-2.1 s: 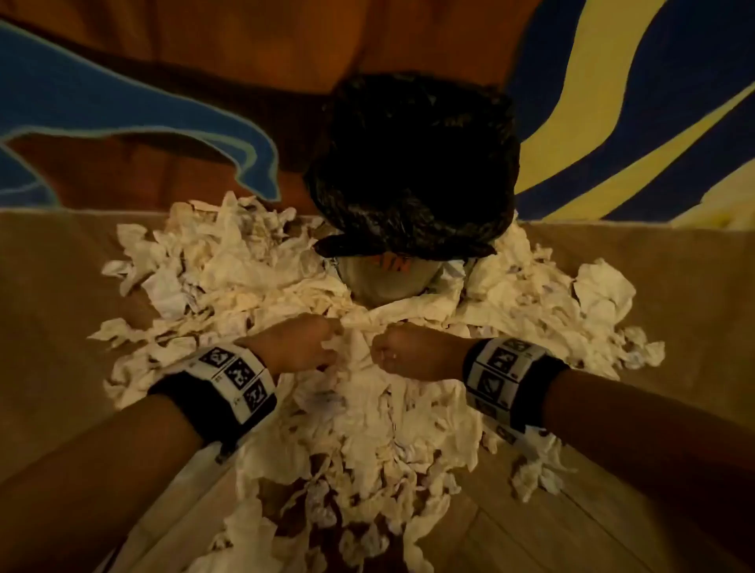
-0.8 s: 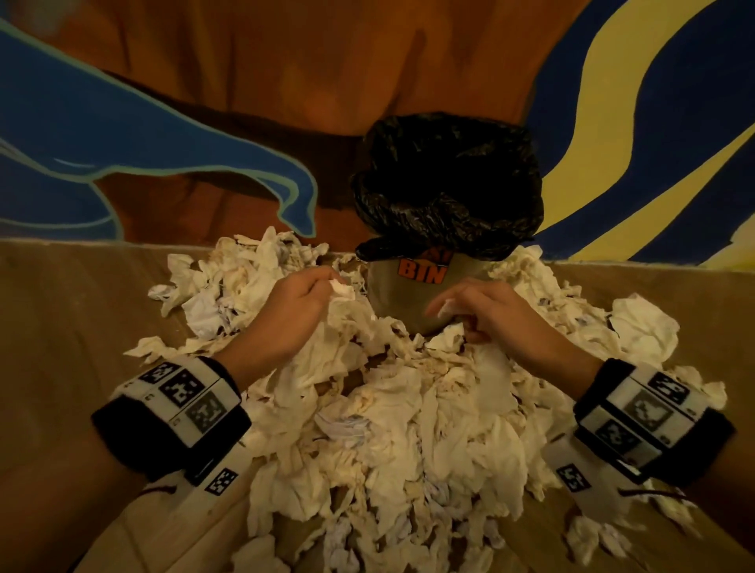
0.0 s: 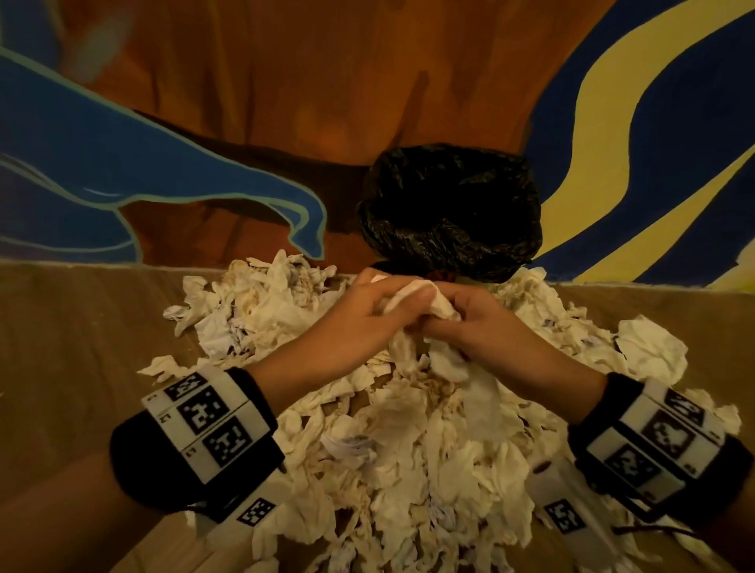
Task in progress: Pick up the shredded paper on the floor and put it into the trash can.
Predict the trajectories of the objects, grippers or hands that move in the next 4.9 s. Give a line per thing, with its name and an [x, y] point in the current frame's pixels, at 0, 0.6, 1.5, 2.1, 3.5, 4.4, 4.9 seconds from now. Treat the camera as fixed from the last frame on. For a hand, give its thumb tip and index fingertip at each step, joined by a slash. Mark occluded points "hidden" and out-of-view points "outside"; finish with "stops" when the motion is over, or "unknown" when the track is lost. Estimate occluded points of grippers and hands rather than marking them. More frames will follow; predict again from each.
folded white paper piece: [407, 310] [352, 236] hidden hidden hidden hidden hidden
torn white paper strip: [460, 360] [490, 134] hidden hidden hidden hidden hidden
wide crumpled paper piece: hidden hidden hidden [386, 401] [361, 318] [457, 114] [450, 149]
looped paper strips: hidden hidden hidden [420, 395] [517, 205] [461, 202] [473, 176]
left hand: [426, 291]/[439, 283] [353, 197]/[360, 172] [462, 178]/[440, 163] [392, 412]/[401, 383] [377, 283]/[368, 266] [486, 108]/[477, 65] [436, 160]/[434, 162]
right hand: [410, 323]/[393, 297] [487, 135]/[459, 152] [495, 257]/[479, 252] [429, 421]/[419, 399] [513, 160]/[526, 151] [444, 182]/[447, 115] [471, 155]/[463, 173]

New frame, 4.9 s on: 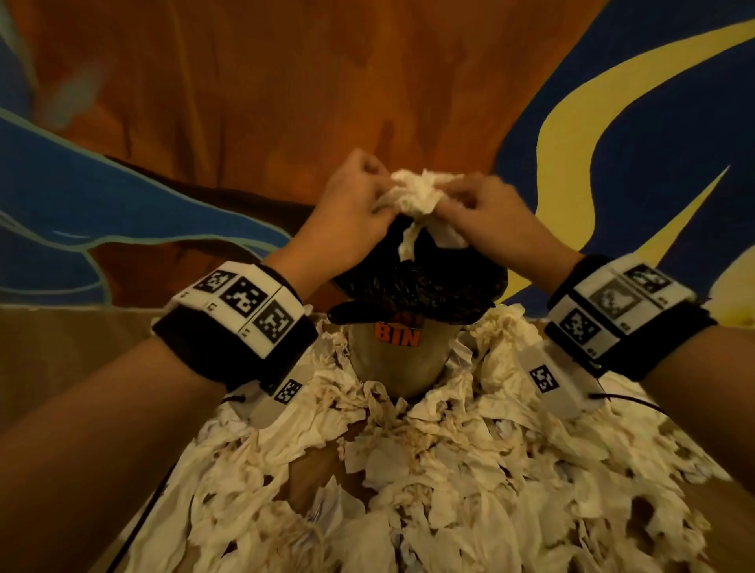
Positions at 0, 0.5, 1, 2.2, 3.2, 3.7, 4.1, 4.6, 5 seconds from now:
small ragged paper shred: hidden hidden [366, 441] [352, 389] [394, 219] hidden hidden hidden hidden
crumpled paper wad: hidden hidden [405, 429] [450, 358] [425, 184] hidden hidden hidden hidden
paper scrap with thin tail: hidden hidden hidden hidden hidden hidden hidden [373, 423] [353, 404]
left hand: [397, 203]/[395, 205] [367, 239]/[370, 219] [363, 491]/[367, 466] [342, 383]/[345, 373] [395, 173]/[415, 153] [382, 243]/[397, 207] [350, 404]/[354, 397] [357, 435]/[382, 426] [355, 412]/[363, 394]
right hand: [430, 198]/[426, 215] [436, 260]/[430, 264] [419, 451]/[401, 435] [457, 342]/[447, 344] [433, 191]/[423, 189] [435, 249]/[419, 238] [399, 411]/[389, 411] [422, 425]/[409, 414] [411, 416]/[399, 395]

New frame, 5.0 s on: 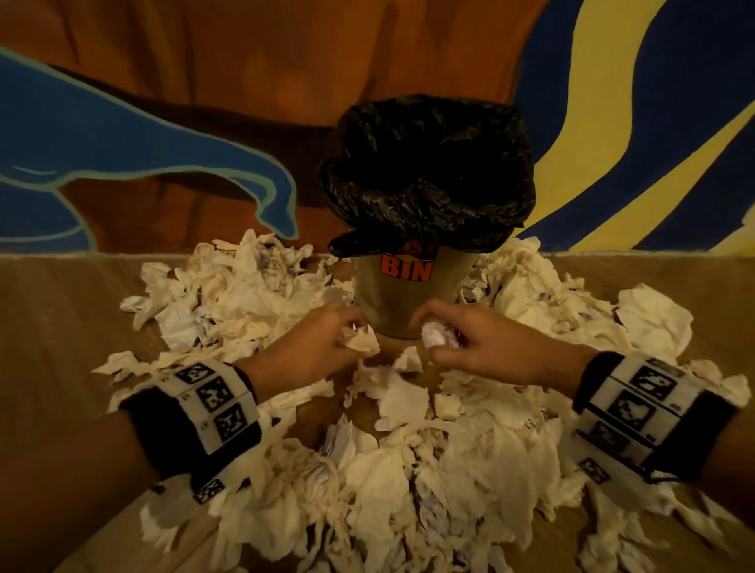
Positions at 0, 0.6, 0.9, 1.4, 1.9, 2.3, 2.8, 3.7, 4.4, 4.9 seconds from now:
paper scrap with thin tail: [361, 343] [310, 91] [399, 72] hidden hidden hidden hidden hidden hidden hidden
crumpled printed paper scrap: [439, 336] [455, 147] hidden hidden hidden hidden hidden hidden hidden hidden
flat torn paper piece: [399, 399] [399, 399] [399, 399] [399, 399] [404, 389] [398, 399] [362, 377] outside [406, 8] hidden
long ragged paper strip: hidden hidden hidden hidden hidden [427, 407] [422, 395] [458, 44] [508, 26] hidden
left hand: [364, 351]/[371, 332] [323, 88]/[338, 76] [389, 85]/[392, 94] [351, 229]/[359, 196] [408, 421]/[407, 368] [382, 414]/[387, 393] [348, 377]/[355, 363] [331, 56]/[316, 28] [375, 64]/[391, 46] [360, 212]/[380, 188]
right hand: [424, 351]/[410, 331] [424, 136]/[434, 98] [471, 145]/[455, 125] [431, 348]/[423, 353] [424, 377]/[392, 354] [419, 396]/[402, 379] [429, 394]/[418, 391] outside [525, 22]/[524, 22] [468, 164]/[437, 155]

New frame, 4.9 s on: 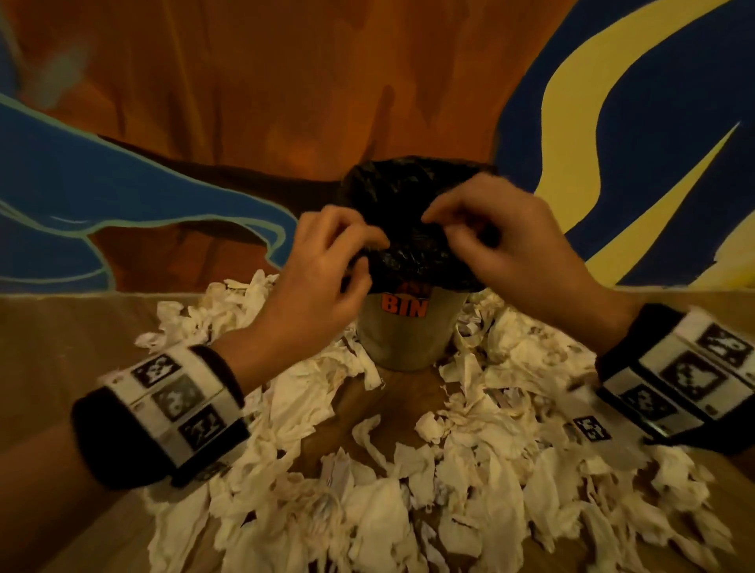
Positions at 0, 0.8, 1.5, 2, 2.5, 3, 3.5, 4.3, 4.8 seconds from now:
long twisted paper strip: hidden [435, 466] [473, 287] [476, 76] hidden hidden hidden hidden hidden
small white paper scrap: hidden [411, 475] [333, 344] [320, 190] [394, 149] hidden hidden hidden hidden
small crumpled paper scrap: hidden hidden hidden [450, 413] [450, 413] [450, 413] [448, 446] [432, 294] hidden
broad paper piece with tail: hidden hidden [378, 514] [378, 514] [378, 514] [378, 514] [394, 507] [365, 399] [371, 293]
left hand: [363, 259]/[380, 239] [425, 481]/[409, 481] [328, 330]/[352, 347] [349, 181]/[347, 189] [419, 140]/[406, 127] [416, 292]/[425, 282] [410, 526]/[434, 463] [379, 357]/[387, 358] [369, 240]/[382, 243]
right hand: [452, 221]/[426, 214] [439, 451]/[420, 442] [467, 250]/[488, 269] outside/[494, 9] [448, 208]/[429, 214] [467, 347]/[463, 364] [448, 465]/[426, 413] [431, 289]/[414, 274] [430, 194]/[417, 181]

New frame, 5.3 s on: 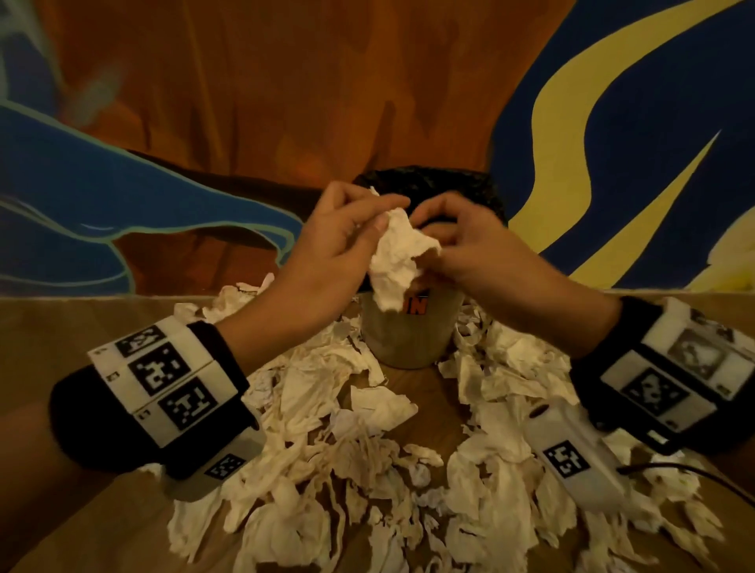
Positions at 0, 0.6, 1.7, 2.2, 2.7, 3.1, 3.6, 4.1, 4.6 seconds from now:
broad paper piece with tail: [399, 254] [382, 153] hidden hidden hidden hidden hidden hidden hidden
flat white paper scrap: [382, 408] [382, 408] [393, 411] [380, 390] [329, 258] [393, 170] hidden hidden hidden
small printed paper wad: [418, 473] [418, 473] [422, 462] [430, 407] [438, 196] hidden hidden hidden hidden
tangled clump of paper shreds: [363, 455] [363, 455] [363, 455] [363, 455] [363, 455] [363, 455] [363, 455] [371, 461] [392, 427]
left hand: [384, 212]/[406, 193] [388, 157]/[379, 121] [352, 409]/[405, 397] [369, 390]/[388, 386] [340, 267]/[324, 245] [391, 184]/[379, 175] [397, 325]/[404, 321] [353, 457]/[365, 410] [343, 450]/[341, 434]
right hand: [401, 256]/[404, 234] [439, 269]/[432, 238] [412, 475]/[401, 450] [420, 422]/[406, 398] [425, 202]/[432, 188] [430, 215]/[421, 209] [404, 412]/[394, 405] [382, 463]/[371, 443] [403, 410]/[400, 406]

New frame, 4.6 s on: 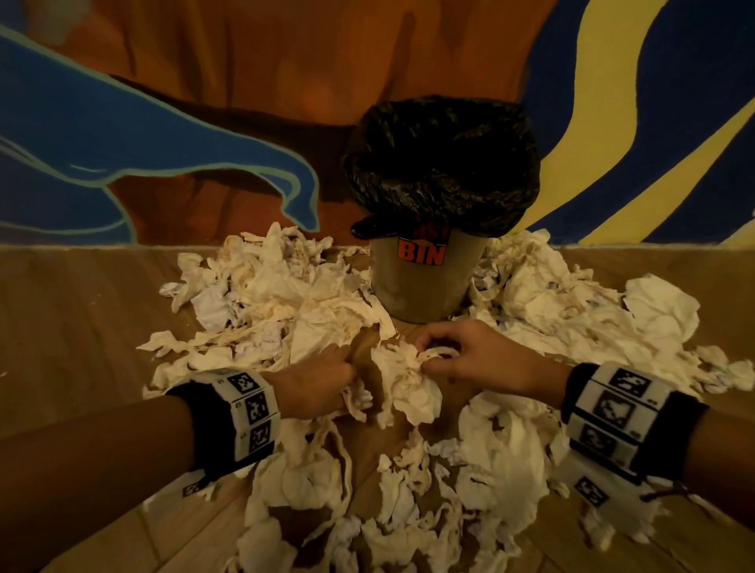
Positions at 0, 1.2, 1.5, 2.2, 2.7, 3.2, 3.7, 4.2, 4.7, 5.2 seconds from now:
tangled clump of paper shreds: [405, 380] [392, 205] [402, 228] [454, 99] [457, 143] hidden hidden hidden hidden hidden
long forked paper strip: hidden hidden hidden [284, 405] [284, 405] [284, 405] [318, 412] [299, 401] [341, 332] [392, 243]
short narrow paper shred: hidden [368, 395] [368, 395] [368, 395] [368, 395] [368, 395] [380, 401] [391, 408] [422, 181] hidden
left hand: [354, 402]/[351, 386] [398, 172]/[386, 127] [393, 190]/[417, 151] [433, 135]/[453, 24] [444, 150]/[423, 117] [393, 286]/[407, 260] [323, 442]/[338, 385] [290, 363]/[317, 366] [353, 266]/[374, 267] [396, 186]/[400, 176]
right hand: [417, 364]/[415, 359] [394, 283]/[415, 199] [415, 271]/[396, 256] [474, 81]/[497, 71] [455, 240]/[457, 236] [427, 366]/[417, 366] [328, 437]/[328, 379] [394, 404]/[383, 400] [428, 181]/[428, 171] [429, 157]/[440, 102]

